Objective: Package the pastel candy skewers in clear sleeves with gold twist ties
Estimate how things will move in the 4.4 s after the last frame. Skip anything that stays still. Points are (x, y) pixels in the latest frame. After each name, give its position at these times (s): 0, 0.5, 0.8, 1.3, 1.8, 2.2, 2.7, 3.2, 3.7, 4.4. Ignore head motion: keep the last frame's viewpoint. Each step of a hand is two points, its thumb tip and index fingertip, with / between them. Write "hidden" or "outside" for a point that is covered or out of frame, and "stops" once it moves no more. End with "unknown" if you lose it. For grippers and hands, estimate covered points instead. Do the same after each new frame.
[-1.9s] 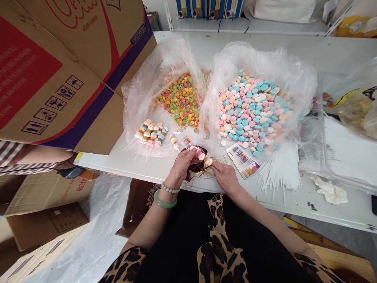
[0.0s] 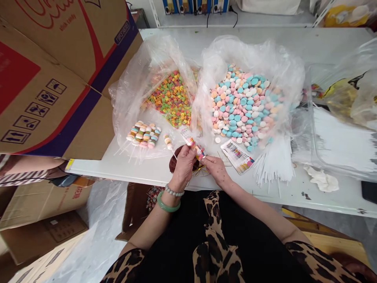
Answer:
pastel candy skewer: (196, 149) (193, 150) (196, 148) (195, 149) (187, 146) (188, 144) (190, 149) (191, 146) (188, 147) (187, 145)
left hand: (198, 148)/(197, 147) (195, 147)/(193, 147) (201, 148)/(198, 147) (202, 149)/(200, 150) (192, 145)/(196, 149) (198, 148)/(197, 150) (204, 155)/(201, 162) (200, 150)/(199, 154) (201, 151)/(203, 153) (200, 149)/(199, 151)
right hand: (200, 159)/(203, 167) (201, 157)/(202, 165) (201, 154)/(205, 165) (207, 153)/(209, 160) (206, 159)/(205, 165) (203, 157)/(202, 162) (206, 158)/(204, 163) (204, 163)/(203, 167) (201, 149)/(202, 149) (199, 160)/(195, 154)

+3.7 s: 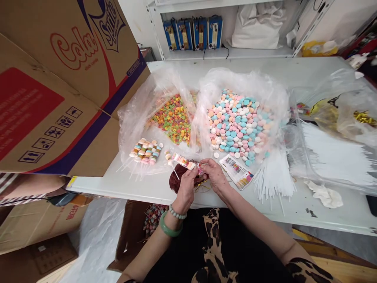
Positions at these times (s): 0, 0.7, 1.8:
pastel candy skewer: (187, 164) (186, 161) (209, 167)
clear printed candy sleeve: (186, 163) (185, 160) (210, 165)
left hand: (200, 167)/(202, 169) (199, 165)/(198, 167) (203, 177)/(201, 178)
right hand: (200, 165)/(201, 165) (197, 175)/(194, 170) (204, 169)/(204, 169)

